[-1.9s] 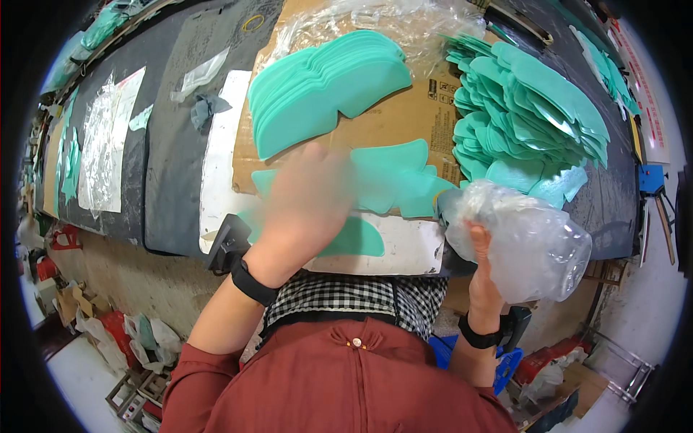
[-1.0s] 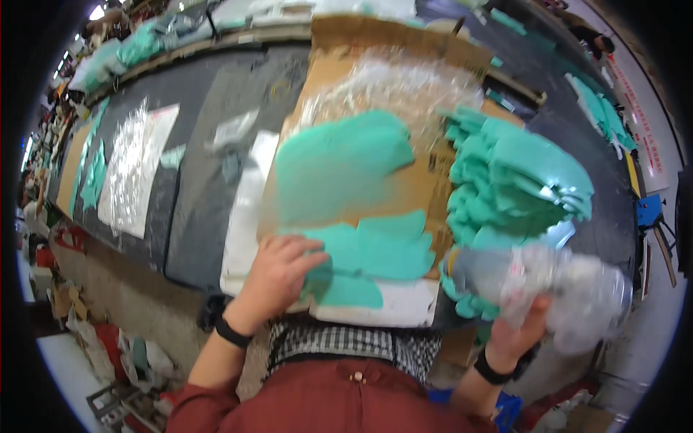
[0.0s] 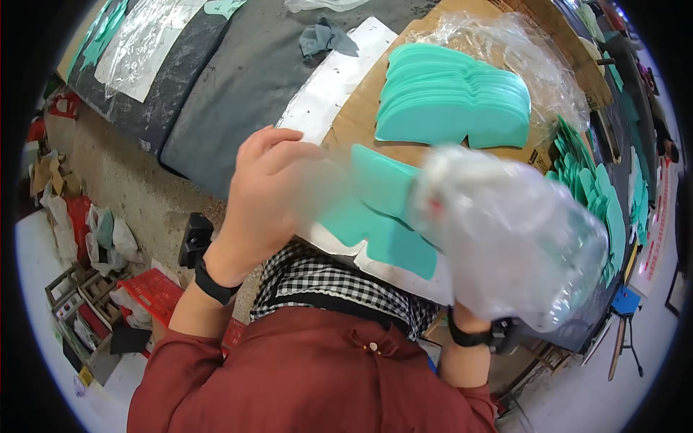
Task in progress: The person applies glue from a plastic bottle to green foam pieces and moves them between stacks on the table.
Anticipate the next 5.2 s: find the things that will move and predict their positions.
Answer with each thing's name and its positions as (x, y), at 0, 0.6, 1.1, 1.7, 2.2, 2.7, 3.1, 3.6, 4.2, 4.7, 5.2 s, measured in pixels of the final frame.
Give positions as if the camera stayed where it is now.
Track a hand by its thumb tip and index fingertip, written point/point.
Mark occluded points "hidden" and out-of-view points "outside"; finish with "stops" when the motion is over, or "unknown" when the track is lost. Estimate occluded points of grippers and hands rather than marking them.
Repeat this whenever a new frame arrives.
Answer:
plastic-wrapped glue bottle: (504, 233) (526, 314) (521, 279) (529, 262) (496, 306) (370, 245) (509, 264) (410, 266) (524, 280) (515, 244) (548, 273)
green scalloped foam piece: (384, 189) (434, 214) (442, 227) (469, 228) (481, 219) (471, 212) (471, 212) (476, 102) (435, 200) (391, 190) (416, 193)
left hand: (295, 181)/(321, 169) (368, 207)/(394, 172) (368, 207)/(385, 174) (362, 216)/(370, 182) (364, 205)/(378, 166) (295, 103)/(303, 66) (397, 120)/(398, 81) (306, 73)/(308, 48) (379, 194)/(388, 171) (343, 199)/(357, 183) (319, 197)/(336, 184)
right hand: (460, 231)/(493, 194) (500, 296)/(527, 290) (480, 261)/(514, 244) (494, 244)/(526, 223) (507, 287)/(501, 252) (406, 237)/(445, 186) (489, 263)/(494, 241) (425, 238)/(460, 190) (476, 272)/(538, 229) (454, 245)/(522, 204) (537, 290)/(548, 247)

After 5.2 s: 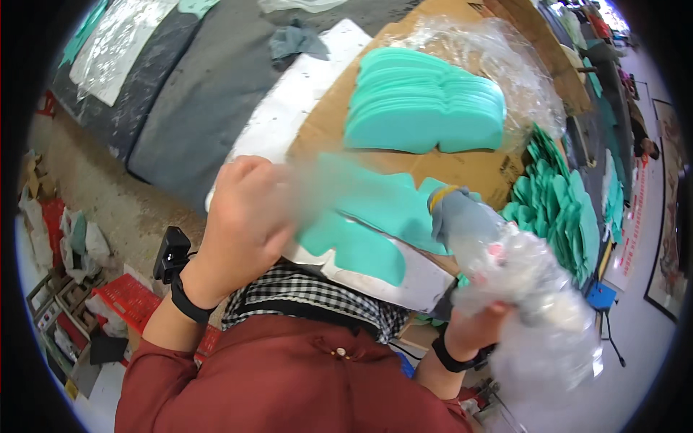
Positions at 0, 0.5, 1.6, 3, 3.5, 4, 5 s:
plastic-wrapped glue bottle: (520, 279) (466, 284) (573, 341) (560, 338) (537, 269) (494, 271) (426, 303)
green scalloped foam piece: (384, 204) (394, 209) (394, 209) (394, 209) (394, 209) (394, 209) (369, 194)
left hand: (286, 207)/(303, 195) (405, 310)/(456, 224) (504, 409)/(628, 348) unknown
right hand: (509, 296)/(520, 253) (441, 265)/(471, 232) (570, 308)/(602, 281) (574, 323)/(589, 300) (539, 299)/(547, 278) (463, 272)/(488, 236) (411, 267)/(443, 240)

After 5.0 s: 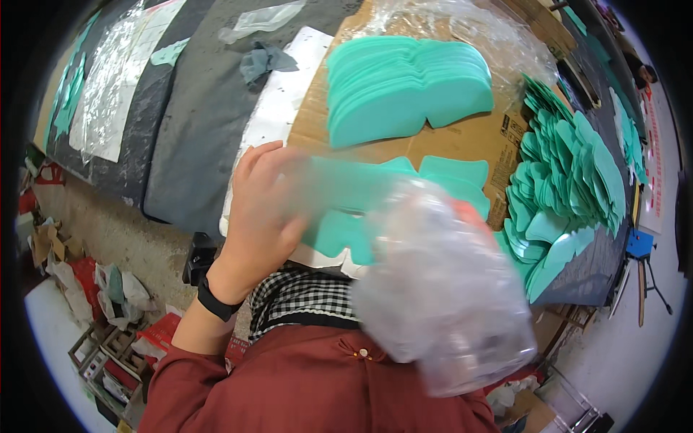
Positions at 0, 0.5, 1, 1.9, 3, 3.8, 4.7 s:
plastic-wrapped glue bottle: (442, 284) (495, 220) (460, 265) (534, 230) (564, 265) (444, 231) (389, 217)
green scalloped foam piece: (366, 186) (363, 195) (363, 195) (405, 195) (400, 192) hidden hidden
left hand: (306, 206)/(314, 180) (237, 199)/(240, 172) (236, 201)/(235, 177) (369, 194)/(380, 172) (338, 201)/(340, 176) (333, 219)/(341, 195) (261, 214)/(264, 192)
right hand: (420, 250)/(446, 215) (449, 251)/(471, 213) (409, 266)/(418, 228) (504, 255)/(520, 222) (566, 282)/(585, 234) (423, 236)/(455, 184) (368, 216)/(393, 164)

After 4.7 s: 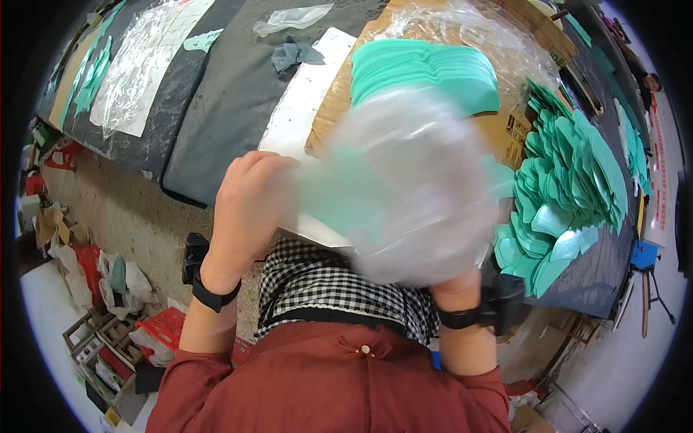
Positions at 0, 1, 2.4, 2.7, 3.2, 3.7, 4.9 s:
plastic-wrapped glue bottle: (409, 186) (499, 242) (444, 153) (552, 185) (529, 242) (548, 267) (505, 238)
green scalloped foam piece: hidden (376, 178) hidden (421, 179) (438, 182) (458, 188) (405, 178)
left hand: (282, 190)/(288, 168) (308, 171)/(327, 144) (345, 187)/(349, 169) (350, 182)/(352, 156) (373, 182)/(376, 153) (379, 191)/(373, 165) (345, 200)/(362, 165)
right hand: (389, 188)/(415, 135) (466, 251)/(478, 216) (420, 198)/(448, 149) (506, 207)/(532, 181) (492, 245)/(524, 220) (547, 281)/(541, 255) (449, 239)/(486, 196)

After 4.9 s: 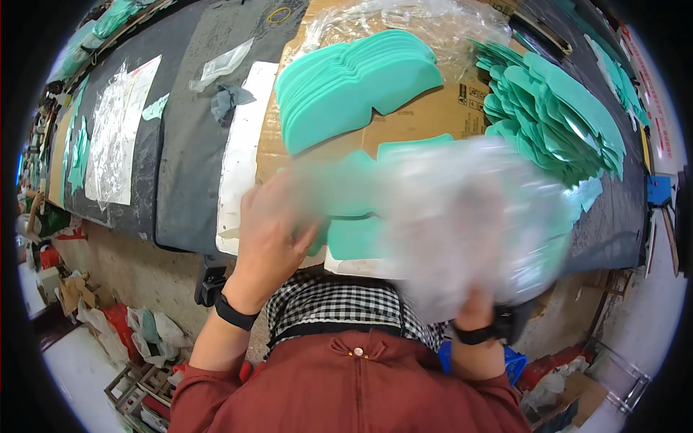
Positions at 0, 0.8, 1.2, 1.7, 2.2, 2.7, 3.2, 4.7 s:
plastic-wrapped glue bottle: (471, 225) (503, 214) (428, 152) (465, 239) (373, 174) (363, 295) (392, 213) (536, 210)
green scalloped foam piece: (349, 188) (349, 190) (307, 198) (320, 193) (330, 191) (339, 188) hidden (352, 183)
left hand: (310, 220)/(315, 184) (304, 220)/(312, 202) (260, 240)/(259, 222) (281, 220)/(289, 202) (252, 229)/(253, 213) (225, 222)/(224, 207) (258, 158)/(253, 131) (293, 198)/(288, 180)
right hand: (410, 239)/(438, 185) (438, 240)/(469, 195) (393, 206)/(405, 155) (416, 257)/(437, 206) (355, 226)/(375, 157) (356, 252)/(350, 217) (375, 233)/(397, 182) (486, 223)/(533, 192)

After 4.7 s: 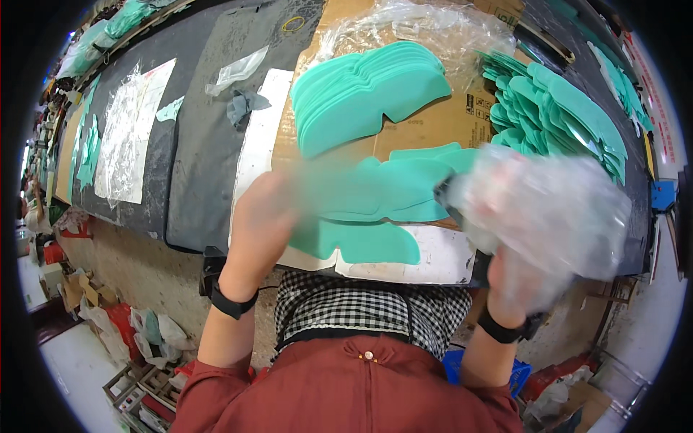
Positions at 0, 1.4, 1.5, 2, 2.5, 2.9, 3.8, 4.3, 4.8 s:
plastic-wrapped glue bottle: (539, 214) (419, 146) (370, 166) (535, 169) (314, 236) (370, 131) (298, 182) (416, 203) (568, 235)
green scalloped foam piece: (363, 189) hidden hidden (336, 200) hidden hidden (427, 177) (419, 179) (408, 182)
left hand: (306, 203)/(300, 185) (272, 211)/(264, 175) (254, 212)/(246, 178) (276, 217)/(279, 204) (261, 222)/(261, 203) (270, 239)/(281, 220) (319, 258)/(330, 239) (304, 206)/(299, 176) (326, 213)/(325, 194)
right hand: (491, 228)/(537, 198) (366, 207)/(364, 170) (332, 199)/(332, 156) (489, 199)/(533, 166) (310, 218)/(316, 167) (348, 195)/(350, 137) (345, 188)/(355, 132) (433, 197)/(462, 166) (558, 240)/(550, 216)

